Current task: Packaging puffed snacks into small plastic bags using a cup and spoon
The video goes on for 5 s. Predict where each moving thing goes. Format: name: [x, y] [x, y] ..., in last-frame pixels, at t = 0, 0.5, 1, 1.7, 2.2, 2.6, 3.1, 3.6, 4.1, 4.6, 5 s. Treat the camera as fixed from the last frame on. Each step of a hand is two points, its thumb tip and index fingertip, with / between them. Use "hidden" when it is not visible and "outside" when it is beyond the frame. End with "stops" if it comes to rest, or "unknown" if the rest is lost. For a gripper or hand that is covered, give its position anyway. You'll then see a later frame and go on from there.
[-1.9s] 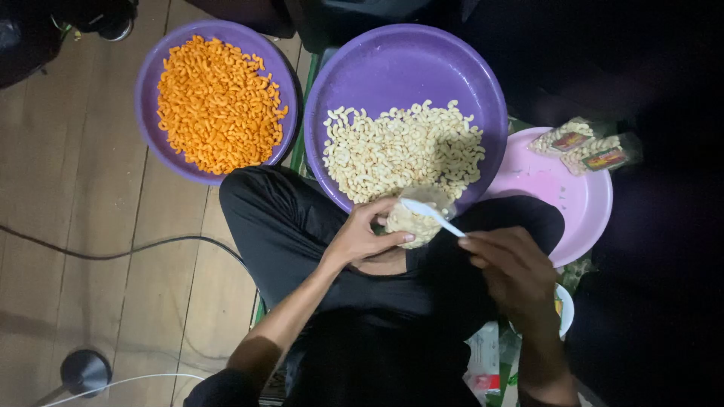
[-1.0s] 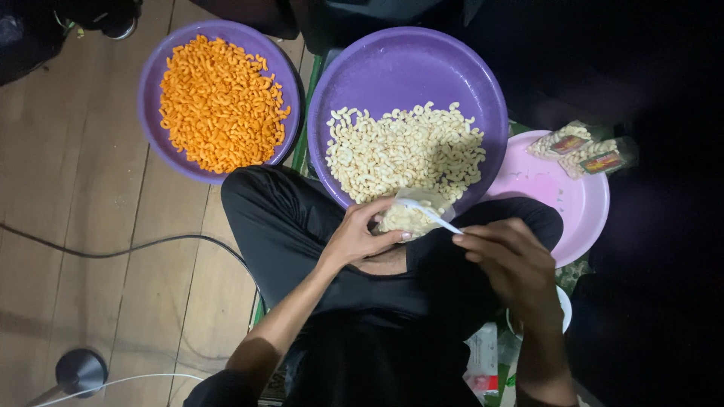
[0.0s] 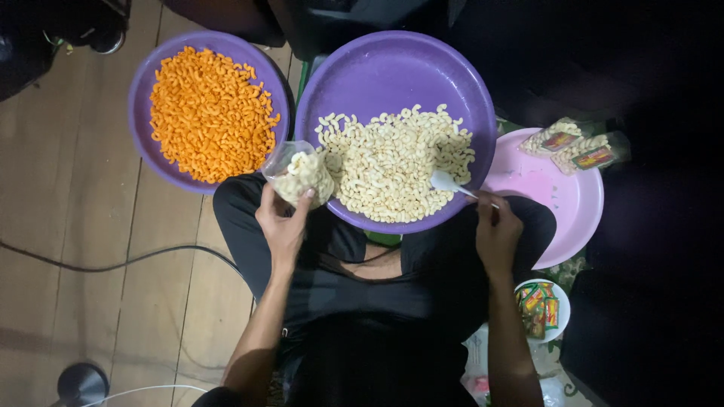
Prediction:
clear plastic bag of white puffed snacks: [301, 176] [305, 177] [313, 183] [386, 217] [378, 211] [289, 169] [279, 189] [278, 189] [350, 204] [391, 228] [389, 228]
white plastic spoon: [462, 190] [460, 190] [472, 193] [419, 222] [427, 218] [475, 179] [459, 184] [464, 187] [487, 189] [418, 233] [415, 236]
left hand: [309, 191]/[288, 171] [314, 190]/[293, 171] [322, 199]/[303, 181] [383, 237]/[376, 203] [381, 232]/[368, 199] [303, 186]/[273, 169] [290, 200]/[262, 187] [287, 200]/[259, 185] [354, 226]/[339, 192] [391, 246]/[385, 210] [389, 247]/[384, 210]
right hand: [484, 196]/[478, 198] [491, 196]/[479, 196] [507, 197]/[490, 213] [452, 261]/[443, 249] [477, 258]/[464, 257] [504, 194]/[493, 189] [484, 195]/[474, 192] [492, 194]/[480, 191] [524, 200]/[510, 200] [458, 264]/[449, 255] [459, 266]/[448, 256]

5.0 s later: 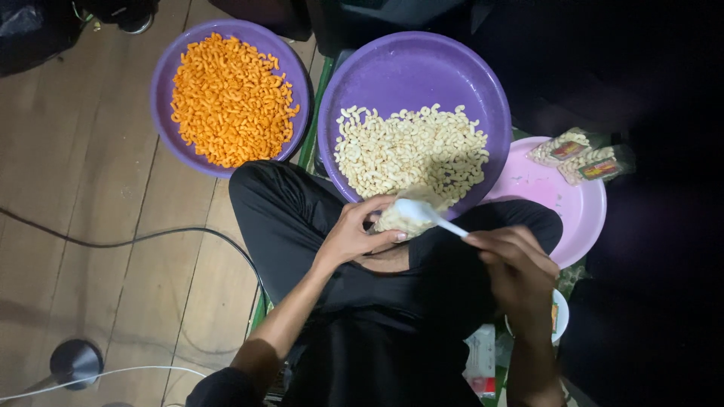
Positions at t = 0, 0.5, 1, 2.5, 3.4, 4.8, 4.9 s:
clear plastic bag of white puffed snacks: [405, 217] [350, 177] [337, 181] [393, 195] [307, 165] [411, 202] [409, 201]
white plastic spoon: [438, 219] [489, 189] [466, 186] [436, 204] [473, 173] [449, 211] [445, 212]
left hand: [404, 236]/[401, 200] [356, 196]/[339, 173] [346, 195]/[329, 178] [389, 216]/[383, 186] [318, 177]/[298, 163] [406, 223]/[402, 191] [406, 222]/[401, 192]
right hand: [481, 249]/[469, 240] [516, 195]/[511, 196] [488, 195]/[480, 193] [459, 241]/[455, 228] [493, 179]/[485, 174] [476, 237]/[471, 237] [476, 252]/[468, 238]

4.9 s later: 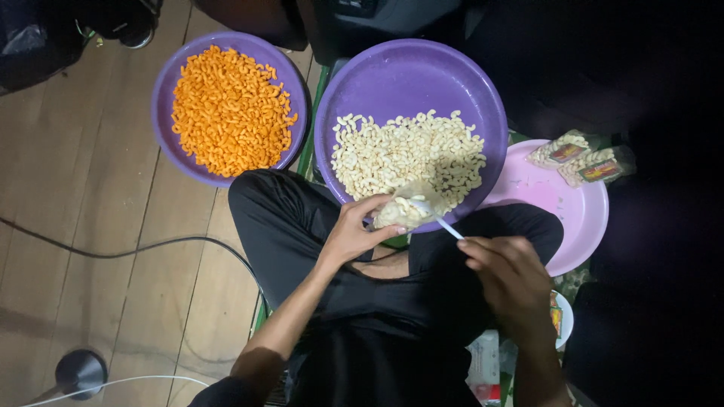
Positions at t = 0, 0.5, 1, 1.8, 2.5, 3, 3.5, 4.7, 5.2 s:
clear plastic bag of white puffed snacks: [405, 208] [400, 210] [326, 171] [308, 181] [399, 206] [404, 211] [392, 199] [310, 183] [358, 195]
white plastic spoon: [439, 219] [437, 221] [489, 184] [484, 193] [490, 207] [443, 220] [468, 203] [480, 197] [496, 191]
left hand: [402, 229]/[397, 199] [397, 229]/[393, 197] [336, 188]/[318, 171] [315, 195]/[298, 180] [397, 227]/[390, 197] [398, 231]/[394, 201] [391, 220]/[381, 194] [317, 194]/[299, 181] [364, 215]/[350, 190]
right hand: [471, 259]/[462, 245] [479, 243]/[471, 251] [513, 196]/[503, 192] [512, 206]/[501, 202] [535, 221]/[514, 220] [473, 250]/[467, 244] [518, 232]/[503, 245] [510, 203]/[494, 210] [530, 201]/[513, 199]

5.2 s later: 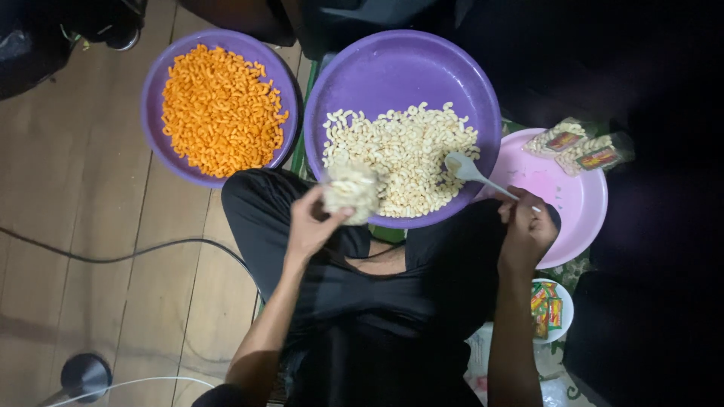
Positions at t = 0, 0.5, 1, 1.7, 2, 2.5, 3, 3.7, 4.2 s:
clear plastic bag of white puffed snacks: [350, 192] [400, 216] [396, 211] [392, 211] [389, 211] [389, 209] [383, 205] [274, 168] [275, 172]
white plastic spoon: [490, 183] [425, 212] [432, 214] [426, 215] [429, 213] [433, 213] [435, 216] [467, 185] [468, 187]
left hand: [356, 212]/[341, 188] [393, 229]/[391, 198] [393, 231]/[390, 200] [392, 232]/[388, 193] [388, 232]/[385, 195] [389, 230]/[383, 195] [384, 225]/[379, 194] [291, 181]/[262, 168] [285, 182]/[261, 170]
right hand: [524, 193]/[507, 191] [458, 239]/[452, 247] [469, 251]/[461, 240] [454, 246]/[451, 239] [460, 252]/[451, 241] [465, 258]/[461, 244] [479, 259]/[464, 247] [483, 195]/[477, 197] [497, 197]/[486, 200]

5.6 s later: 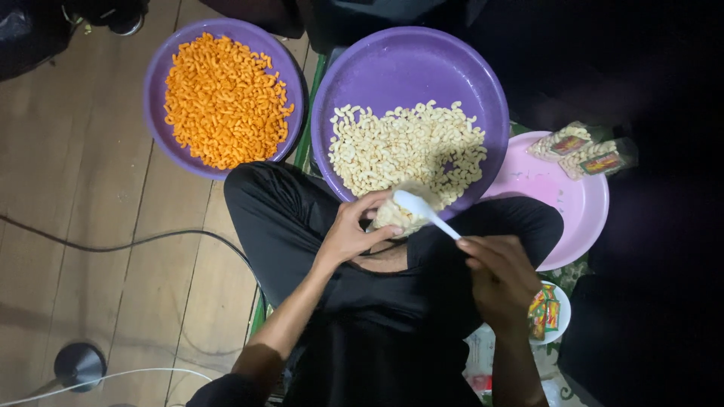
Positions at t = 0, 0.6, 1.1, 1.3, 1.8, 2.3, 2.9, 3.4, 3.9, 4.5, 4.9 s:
clear plastic bag of white puffed snacks: [402, 213] [339, 163] [304, 167] [308, 168] [354, 182] [405, 199] [401, 200] [392, 197] [397, 197] [407, 197] [412, 187]
white plastic spoon: [431, 216] [495, 184] [471, 178] [470, 181] [493, 186] [490, 216] [438, 212] [484, 209] [463, 183] stops
left hand: [400, 231]/[396, 193] [344, 181]/[322, 158] [307, 175]/[288, 160] [311, 175]/[292, 162] [355, 201]/[341, 174] [396, 220]/[392, 189] [393, 218]/[391, 194] [386, 218]/[383, 183] [385, 203]/[387, 180] [402, 205]/[400, 189] [407, 193]/[400, 159]
right hand: [467, 253]/[461, 242] [523, 201]/[513, 198] [492, 187]/[483, 183] [500, 192]/[489, 188] [527, 202]/[511, 212] [537, 235]/[516, 243] [456, 251]/[454, 241] [517, 259]/[523, 241] [477, 196]/[484, 193] [411, 212]/[423, 181] [419, 199]/[429, 170]

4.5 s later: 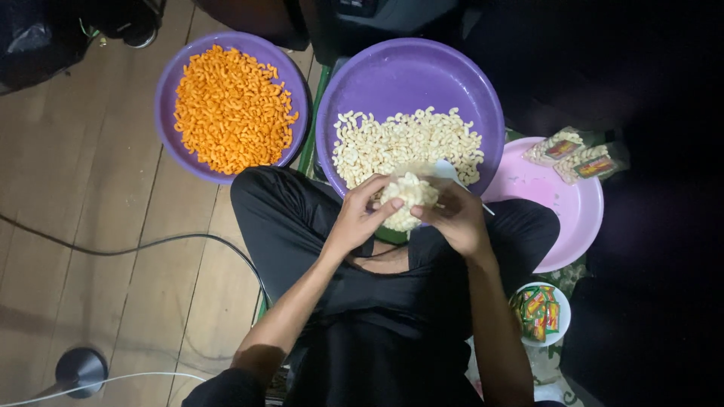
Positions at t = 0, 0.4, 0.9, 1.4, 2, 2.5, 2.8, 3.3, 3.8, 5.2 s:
clear plastic bag of white puffed snacks: [408, 197] [413, 187] [410, 186] [385, 183] [331, 175] [333, 175] [346, 174] [394, 191] [398, 194] [362, 159]
white plastic spoon: [462, 187] [462, 186] [462, 186] [462, 185] [469, 175] [467, 180] [485, 182] [446, 189] [433, 205] [464, 187]
left hand: [403, 202]/[401, 188] [408, 191]/[402, 160] [404, 208]/[399, 181] [385, 209]/[373, 185] [339, 194]/[322, 178] [342, 193]/[326, 179] [353, 197]/[333, 178] [391, 208]/[383, 188] [391, 211]/[384, 192] [365, 181]/[348, 156]
right hand: [412, 212]/[424, 182] [420, 199]/[429, 172] [418, 204]/[430, 171] [465, 198]/[487, 185] [481, 177]/[482, 174] [482, 184]/[483, 181] [508, 188]/[506, 184] [475, 217]/[468, 217] [452, 227]/[441, 222] [483, 194]/[485, 193]

